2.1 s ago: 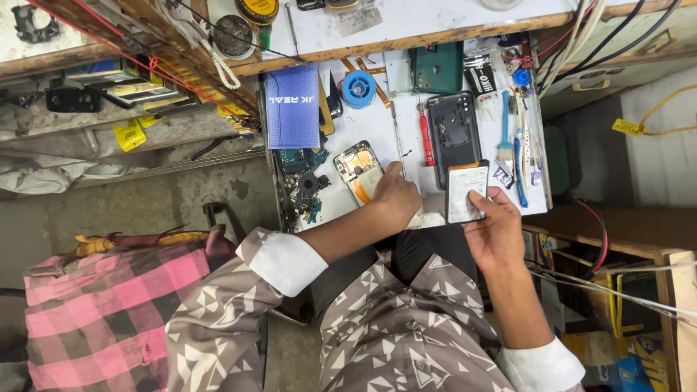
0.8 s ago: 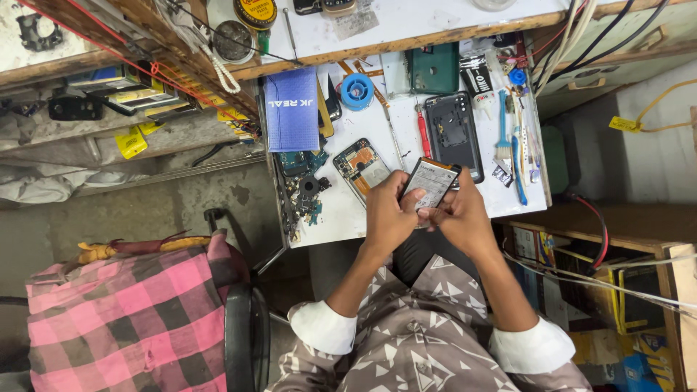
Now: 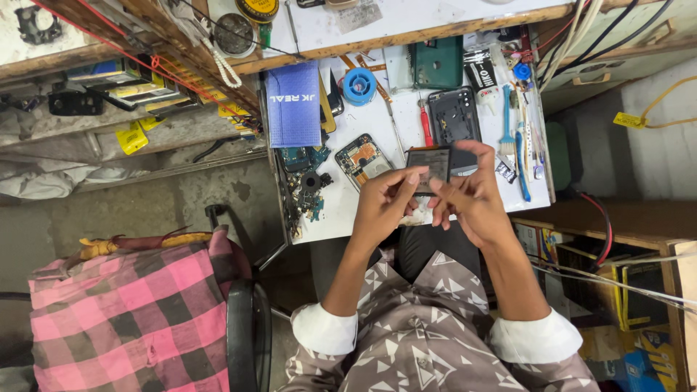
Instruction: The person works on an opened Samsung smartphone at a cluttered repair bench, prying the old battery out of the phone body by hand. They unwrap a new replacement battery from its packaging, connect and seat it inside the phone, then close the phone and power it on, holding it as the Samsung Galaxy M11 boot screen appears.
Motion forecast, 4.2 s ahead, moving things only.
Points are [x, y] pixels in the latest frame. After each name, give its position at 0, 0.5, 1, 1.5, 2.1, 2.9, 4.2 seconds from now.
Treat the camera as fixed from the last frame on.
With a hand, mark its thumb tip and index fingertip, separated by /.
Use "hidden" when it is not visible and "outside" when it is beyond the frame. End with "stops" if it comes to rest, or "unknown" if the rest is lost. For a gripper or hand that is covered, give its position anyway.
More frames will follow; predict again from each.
old silver phone battery: [428, 171] [436, 184] [441, 220] [441, 231] [435, 237] [435, 243] [428, 239]
left hand: [417, 179]/[424, 168] [427, 194]/[424, 186] [422, 219]/[427, 206] [417, 229]/[429, 214] [422, 236]/[418, 229] [409, 244]/[420, 233] [413, 239]/[417, 229]
right hand: [438, 185]/[447, 160] [450, 191]/[440, 189] [441, 224]/[446, 208] [445, 237]/[451, 216] [451, 239]/[448, 232] [454, 244]/[446, 241] [442, 241]/[441, 244]

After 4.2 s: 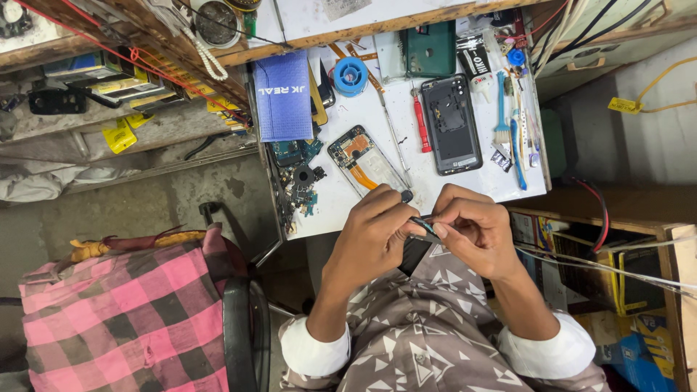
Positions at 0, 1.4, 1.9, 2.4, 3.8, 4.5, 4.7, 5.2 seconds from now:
old silver phone battery: [425, 225] [413, 201] [410, 197] stops
left hand: [409, 226]/[413, 216] [410, 201]/[403, 201] [391, 206]/[393, 191] [397, 199]/[386, 191] [393, 191]/[397, 181] stops
right hand: [438, 227]/[437, 231] [408, 203]/[415, 198] [407, 212]/[413, 192] [417, 201]/[409, 191] [412, 214]/[404, 191] [416, 215]/[408, 189] [419, 210]/[409, 188] [441, 192]/[417, 210]

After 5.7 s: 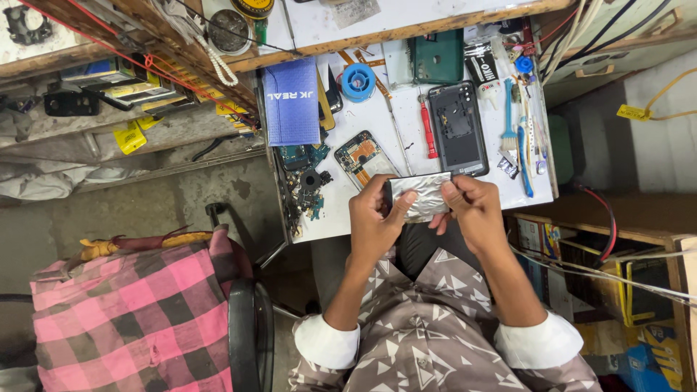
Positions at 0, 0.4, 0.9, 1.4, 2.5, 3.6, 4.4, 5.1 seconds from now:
old silver phone battery: [420, 196] [407, 174] [402, 191] [410, 189] [424, 200] [398, 177] [397, 179] outside
left hand: [412, 193]/[405, 185] [385, 177]/[387, 164] [393, 189]/[392, 175] [408, 187]/[392, 189] [403, 197]/[386, 184] [394, 182]/[398, 169] [389, 185]/[382, 182] [367, 171]/[357, 176]
right hand: [443, 183]/[433, 196] [430, 174]/[417, 185] [412, 188]/[407, 187] [421, 184]/[412, 183] [428, 192]/[423, 190] [403, 196]/[404, 184] [410, 179]/[416, 199] [397, 36]/[397, 40]

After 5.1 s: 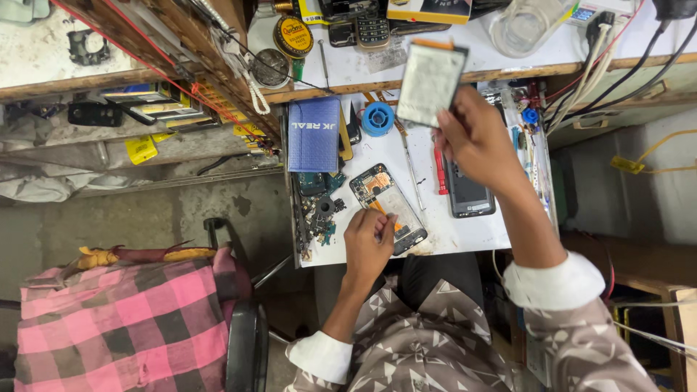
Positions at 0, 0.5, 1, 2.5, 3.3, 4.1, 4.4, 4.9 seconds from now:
old silver phone battery: [431, 84] outside outside [452, 39] stops
white printed box sleeve: [429, 9] [429, 9] [429, 9] outside [415, 44] [433, 212] [430, 218] [432, 225]
yellow battery box: hidden hidden hidden hidden hidden [456, 210] [451, 219] [455, 226]
left hand: [394, 218]/[385, 222] [379, 211]/[370, 213] [378, 210]/[370, 212] [375, 220]/[369, 219] [374, 218]/[368, 217] [438, 234]/[403, 172] [435, 237]/[403, 177] [430, 244]/[411, 181]
right hand: [441, 114]/[440, 116] outside/[404, 5] outside outside [462, 90]/[476, 74] [485, 221]/[463, 196] [467, 237]/[455, 205] [466, 245]/[456, 206]

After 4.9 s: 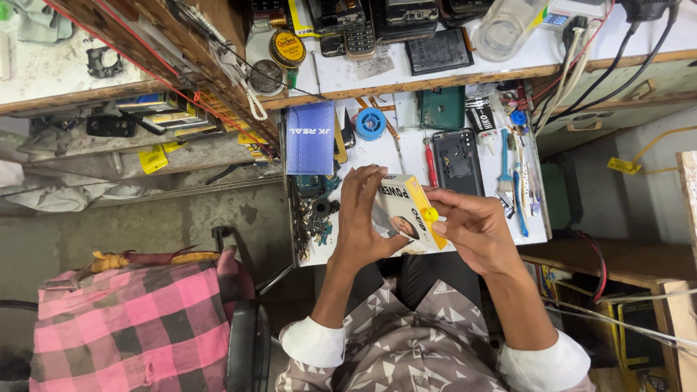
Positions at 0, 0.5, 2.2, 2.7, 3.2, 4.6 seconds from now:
white printed box sleeve: [409, 213] [415, 215] [407, 51] [411, 23] outside outside
yellow battery box: [427, 211] [444, 212] [448, 181] [461, 171] [453, 168] [413, 225]
left hand: [407, 230]/[384, 171] [404, 235]/[397, 173] [394, 25]/[443, 16] unknown
right hand: [438, 229]/[428, 195] [440, 227]/[433, 186] [471, 218]/[454, 207] [485, 215]/[472, 202] [470, 205]/[461, 192] [437, 248]/[431, 227]

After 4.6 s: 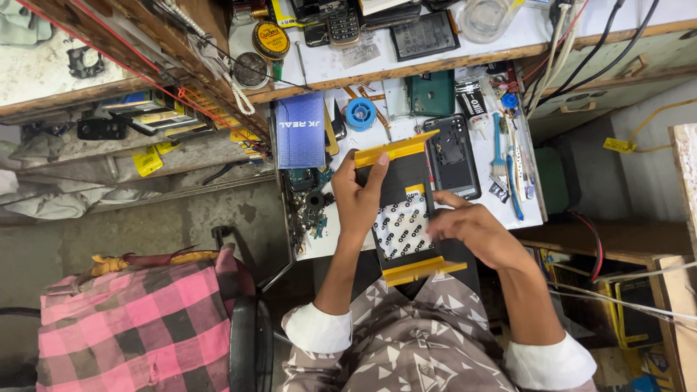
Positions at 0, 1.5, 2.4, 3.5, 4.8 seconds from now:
yellow battery box: [406, 209] outside outside stops
white patterned battery wrapper: [401, 226] [512, 170] [441, 192] [429, 200] outside
left hand: [385, 156]/[381, 153] outside [435, 164]/[434, 167] [450, 209]/[445, 209] [365, 1]/outside
right hand: [432, 232]/[425, 211] [528, 175]/[530, 159] [451, 202]/[461, 180] [454, 210]/[428, 190] [447, 206]/[451, 171]

